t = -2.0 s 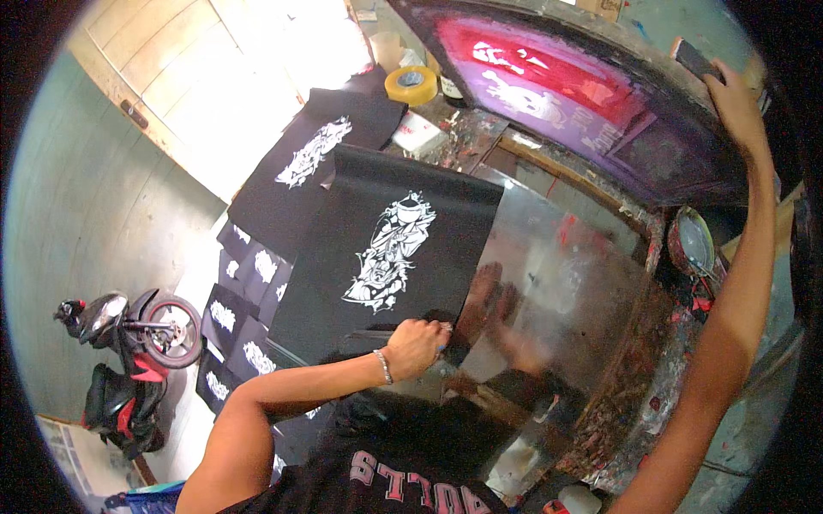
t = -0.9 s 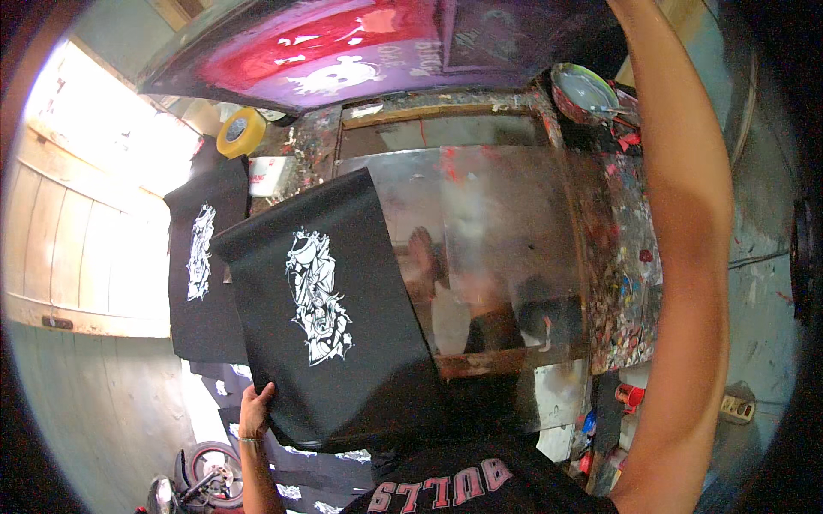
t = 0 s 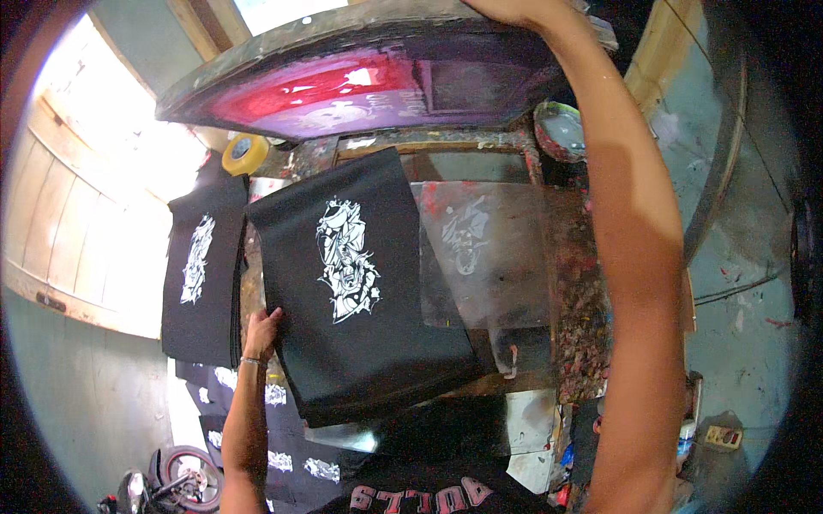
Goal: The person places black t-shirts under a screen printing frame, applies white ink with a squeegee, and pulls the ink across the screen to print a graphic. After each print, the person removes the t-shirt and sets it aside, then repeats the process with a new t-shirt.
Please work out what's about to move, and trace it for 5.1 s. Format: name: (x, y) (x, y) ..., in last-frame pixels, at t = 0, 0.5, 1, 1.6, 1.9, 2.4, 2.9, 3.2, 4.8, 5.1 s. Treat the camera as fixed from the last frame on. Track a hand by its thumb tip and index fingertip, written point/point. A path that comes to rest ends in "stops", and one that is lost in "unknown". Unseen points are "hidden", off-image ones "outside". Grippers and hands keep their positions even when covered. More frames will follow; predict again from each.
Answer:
black fabric panel with white graphic: (350, 272) (449, 253) (458, 254) (462, 256) (458, 257) (458, 259) stops
purple and red screen printing frame: (373, 77) (390, 82) (386, 77) (388, 74) (390, 74) (387, 79) (387, 81) (389, 81) hidden hidden
left hand: (281, 306)/(286, 308) (368, 245)/(366, 256) (376, 256)/(376, 260) (376, 271)/(362, 257) (372, 339)/(364, 268) (372, 344)/(368, 274) (375, 338)/(363, 271) (375, 337)/(365, 271) (374, 335)/(369, 265) (375, 332)/(367, 264)

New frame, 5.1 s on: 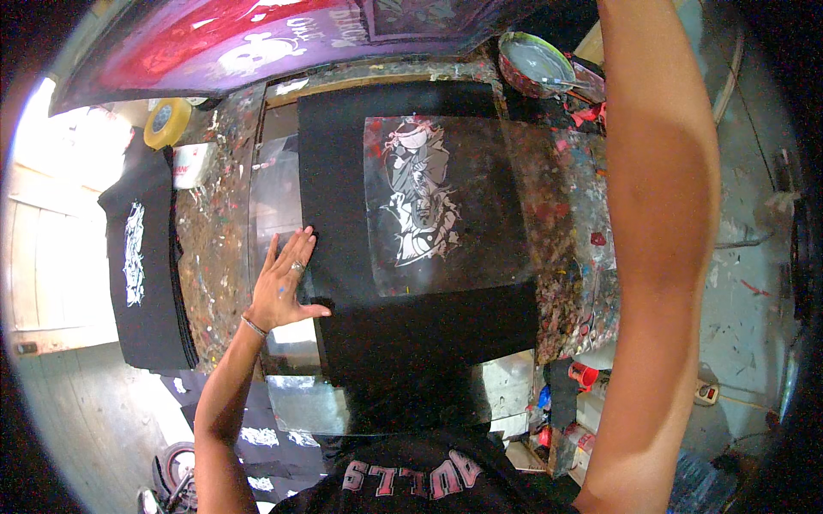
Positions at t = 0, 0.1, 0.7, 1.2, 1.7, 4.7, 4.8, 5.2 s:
purple and red screen printing frame: hidden hidden (300, 24) (296, 4) outside (311, 18) stops
left hand: (332, 313)/(311, 235) (332, 307)/(307, 231) (323, 280)/(299, 216) (355, 86)/(337, 86) (369, 107)/(341, 118) (329, 303)/(305, 225) stops

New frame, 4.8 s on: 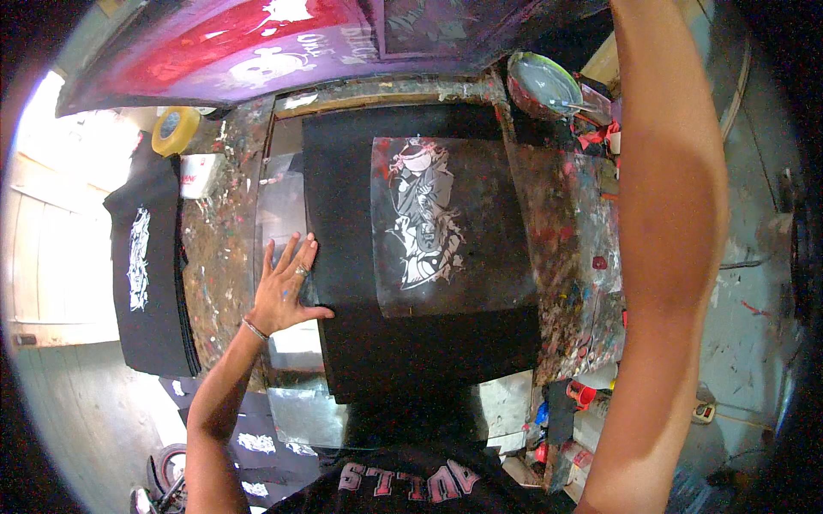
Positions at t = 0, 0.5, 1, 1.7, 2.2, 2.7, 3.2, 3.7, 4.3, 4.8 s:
black fabric panel with white graphic: (419, 242) (421, 242) (422, 240) (421, 242) (422, 245) (426, 354) stops
purple and red screen printing frame: (321, 36) (321, 36) (320, 39) (321, 36) (326, 39) (312, 148) (339, 204) (340, 206) (346, 202) (350, 202)
wooden squeegee: hidden hidden hidden hidden hidden (422, 79) (424, 212) (422, 257) (421, 162) (414, 104)
left hand: (332, 317)/(311, 240) (333, 314)/(315, 241) (333, 312)/(316, 240) (344, 279)/(330, 209) (395, 272)/(377, 222) (241, 215)/(195, 139) (338, 327)/(324, 300) (338, 326)/(320, 308) (344, 330)/(320, 308) (347, 333)/(322, 311)
right hand: outside outside outside outside outside (461, 99)/(470, 48) (446, 222)/(431, 197) (452, 263)/(439, 239) (442, 164)/(428, 148) (438, 112)/(423, 85)

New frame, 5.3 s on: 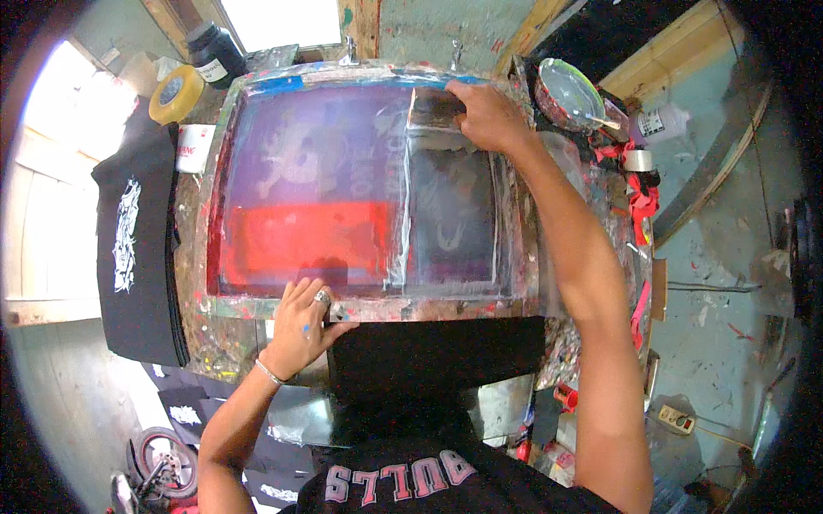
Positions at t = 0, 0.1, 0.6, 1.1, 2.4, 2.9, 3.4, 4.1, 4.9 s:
wooden squeegee: (440, 109) (444, 94) (439, 100) (441, 85) (446, 161) (448, 154) (450, 157) (432, 93) (431, 168)
right hand: (465, 114)/(448, 86) (468, 104)/(449, 76) (466, 108)/(449, 78) (463, 95)/(448, 72) (476, 174)/(462, 157) (480, 155)/(468, 139) (485, 156)/(470, 139) (457, 93)/(440, 72) (458, 162)/(440, 150)

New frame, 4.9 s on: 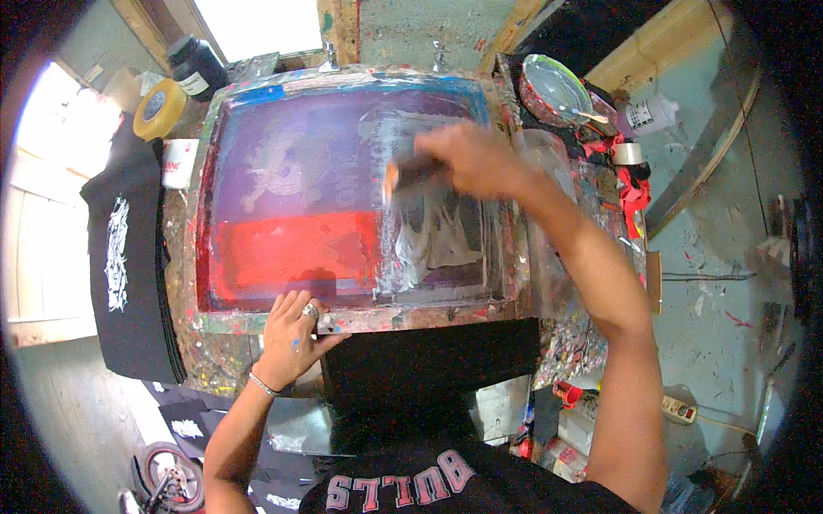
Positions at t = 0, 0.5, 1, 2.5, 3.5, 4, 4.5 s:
black fabric panel with white graphic: (431, 359) (431, 359) (431, 359) (431, 359) (431, 359) (407, 242) (436, 241)
purple and red screen printing frame: (352, 199) (357, 197) (354, 199) (354, 199) (360, 29) (392, 21) (418, 16)
wooden squeegee: (418, 173) (441, 157) (439, 241) (434, 266) hidden hidden hidden
left hand: (346, 336)/(320, 313) (342, 337)/(319, 315) (345, 331)/(322, 309) (342, 327)/(315, 307) (550, 317)/(528, 263) (360, 105)/(350, 96) (327, 119)/(312, 115)
right hand: (445, 166)/(426, 155) (466, 165)/(461, 152) (467, 236)/(454, 221) (454, 266)/(445, 254) outside unknown

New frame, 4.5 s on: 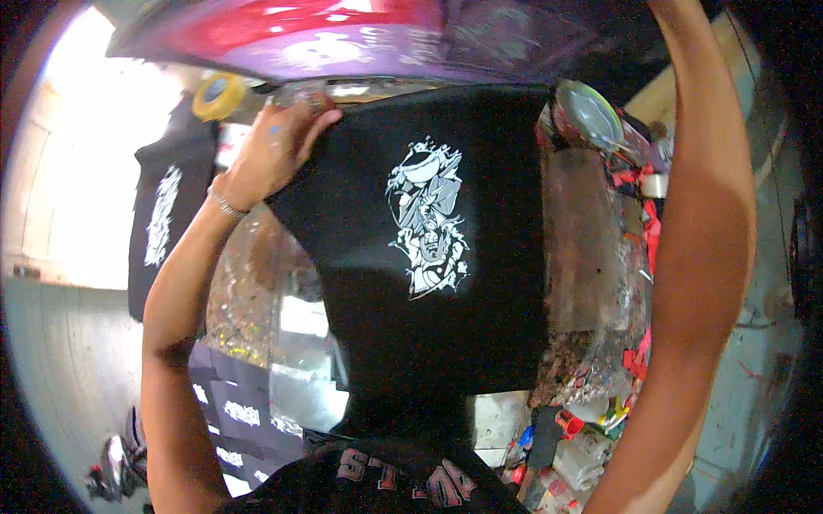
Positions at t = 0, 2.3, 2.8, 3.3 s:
black fabric panel with white graphic: (424, 238) (357, 500) (419, 497) (334, 504)
purple and red screen printing frame: (392, 36) (451, 41) (428, 52) (487, 79)
left hand: (325, 123)/(316, 120) outside (459, 513)/(465, 511) (333, 474)/(332, 474)
right hand: outside (499, 42)/(489, 23) (501, 35)/(490, 15) (603, 55)/(590, 27)

